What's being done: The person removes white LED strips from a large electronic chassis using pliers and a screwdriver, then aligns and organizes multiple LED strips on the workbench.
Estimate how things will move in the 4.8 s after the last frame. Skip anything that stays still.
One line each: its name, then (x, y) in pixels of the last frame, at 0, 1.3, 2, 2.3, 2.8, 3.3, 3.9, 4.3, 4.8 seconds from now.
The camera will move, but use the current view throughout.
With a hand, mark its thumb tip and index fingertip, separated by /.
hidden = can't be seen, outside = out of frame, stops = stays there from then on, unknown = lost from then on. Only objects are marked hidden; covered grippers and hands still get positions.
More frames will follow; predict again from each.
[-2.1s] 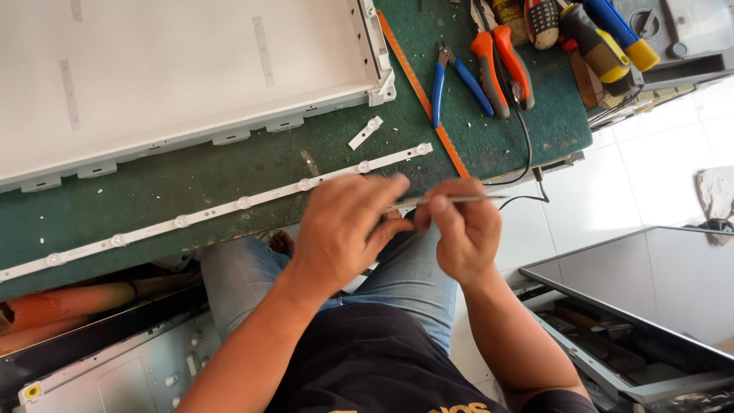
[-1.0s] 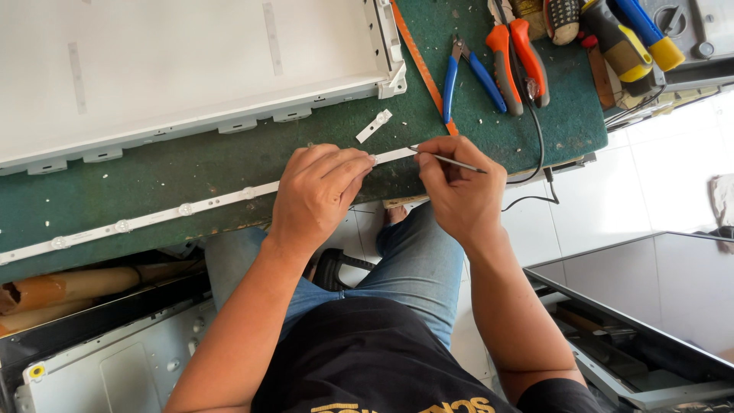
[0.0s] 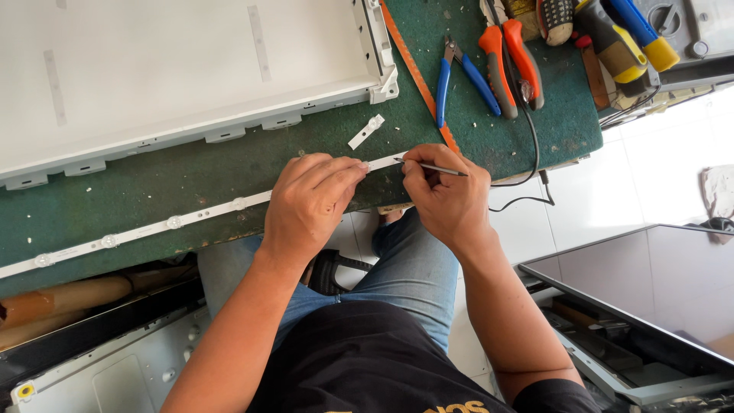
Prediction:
shorter white LED strip: (174, 221) (177, 234) stops

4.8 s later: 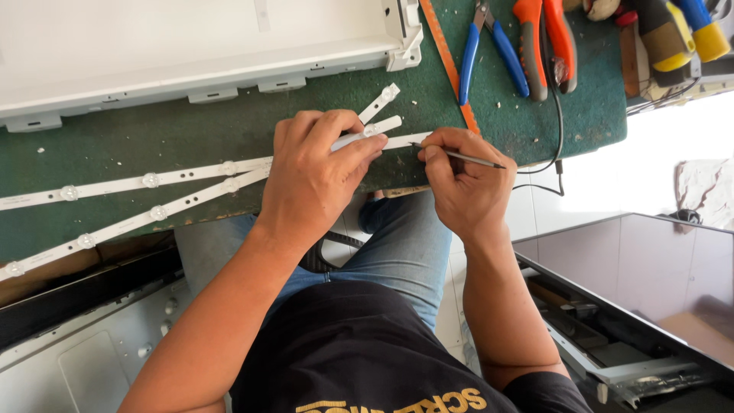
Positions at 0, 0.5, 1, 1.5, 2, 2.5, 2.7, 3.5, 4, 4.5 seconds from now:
thin metal craft knife: (460, 156) (463, 155) (470, 176) (498, 182) (468, 163) (457, 165) (448, 178) (456, 173) stops
shorter white LED strip: (158, 212) (160, 211) (175, 233) (220, 209) (196, 177) (195, 168) (198, 176) (151, 204) stops
left hand: (376, 152)/(381, 150) (374, 153)/(379, 152) (378, 190)/(393, 182) (304, 228)/(318, 215) (262, 216)/(270, 196) (219, 211)/(200, 191) (188, 210)/(173, 187) (271, 195)/(270, 182) (269, 184)/(270, 183) (268, 183)/(271, 182)
right hand: (437, 149)/(428, 150) (440, 150)/(430, 149) (414, 187)/(431, 159) (459, 166)/(467, 166) (433, 151)/(445, 150) (419, 150)/(432, 148) (394, 148)/(409, 137) (409, 172)/(436, 181) stops

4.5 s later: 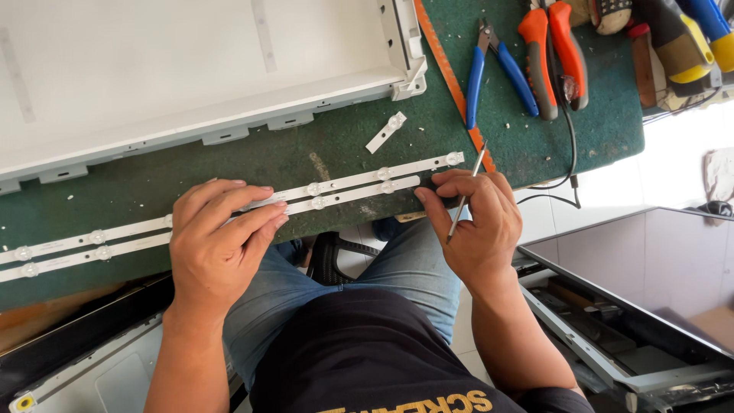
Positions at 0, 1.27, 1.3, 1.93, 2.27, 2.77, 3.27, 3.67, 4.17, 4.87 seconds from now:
shorter white LED strip: (170, 237) (171, 218) (179, 214) (186, 211) (164, 233) stops
long white LED strip: hidden outside outside outside outside (74, 330) (86, 337) (82, 331) (202, 249) (185, 267)
left hand: (281, 215)/(285, 214) (270, 213)/(266, 212) (273, 214)/(269, 214) (271, 226)/(261, 194) (140, 321)/(48, 356) (130, 325)/(71, 321) (98, 314)/(49, 300) (111, 313)/(40, 297) (42, 320)/outside (256, 245)/(238, 217)
right hand: (419, 194)/(443, 201) outside outside outside (471, 40)/(481, 16) (372, 243)/(370, 216) (397, 199)/(394, 187) (398, 192)/(398, 170) (504, 201)/(505, 183) (446, 200)/(451, 185)

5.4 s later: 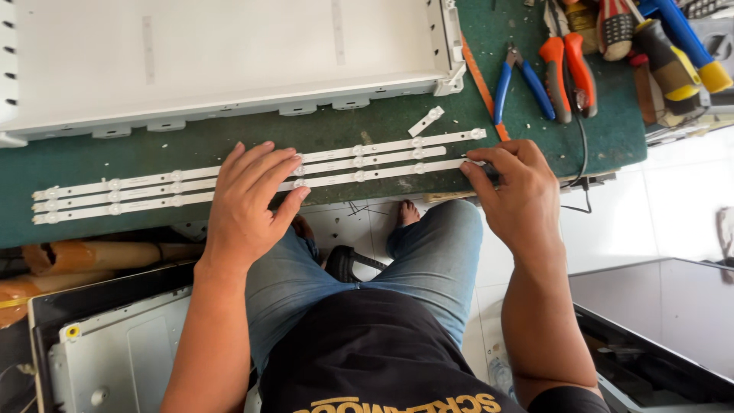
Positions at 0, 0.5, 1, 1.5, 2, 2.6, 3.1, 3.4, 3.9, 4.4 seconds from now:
right hand: (466, 170)/(473, 161) (468, 167)/(475, 159) (442, 173)/(438, 164) (443, 171)/(438, 162) (444, 170)/(439, 162) (446, 171)/(441, 164) (446, 170)/(448, 167) (446, 170)/(450, 169) (466, 166)/(470, 153) (563, 166)/(512, 157)

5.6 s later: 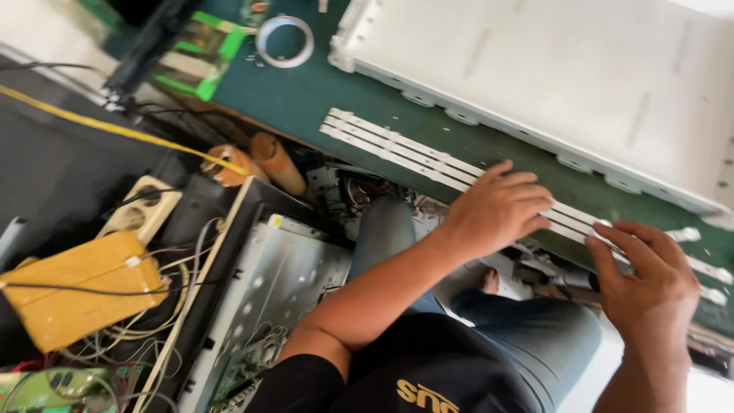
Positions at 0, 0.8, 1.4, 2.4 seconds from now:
shorter white LED strip: (476, 184) (435, 163) (435, 161) (465, 176)
long white LED strip: (500, 182) (453, 159) stops
long white LED strip: (493, 203) (457, 183) (457, 184) (484, 198)
left hand: (553, 230)/(556, 216) (317, 139)/(323, 125) (316, 139)/(327, 122) (324, 143)/(328, 118)

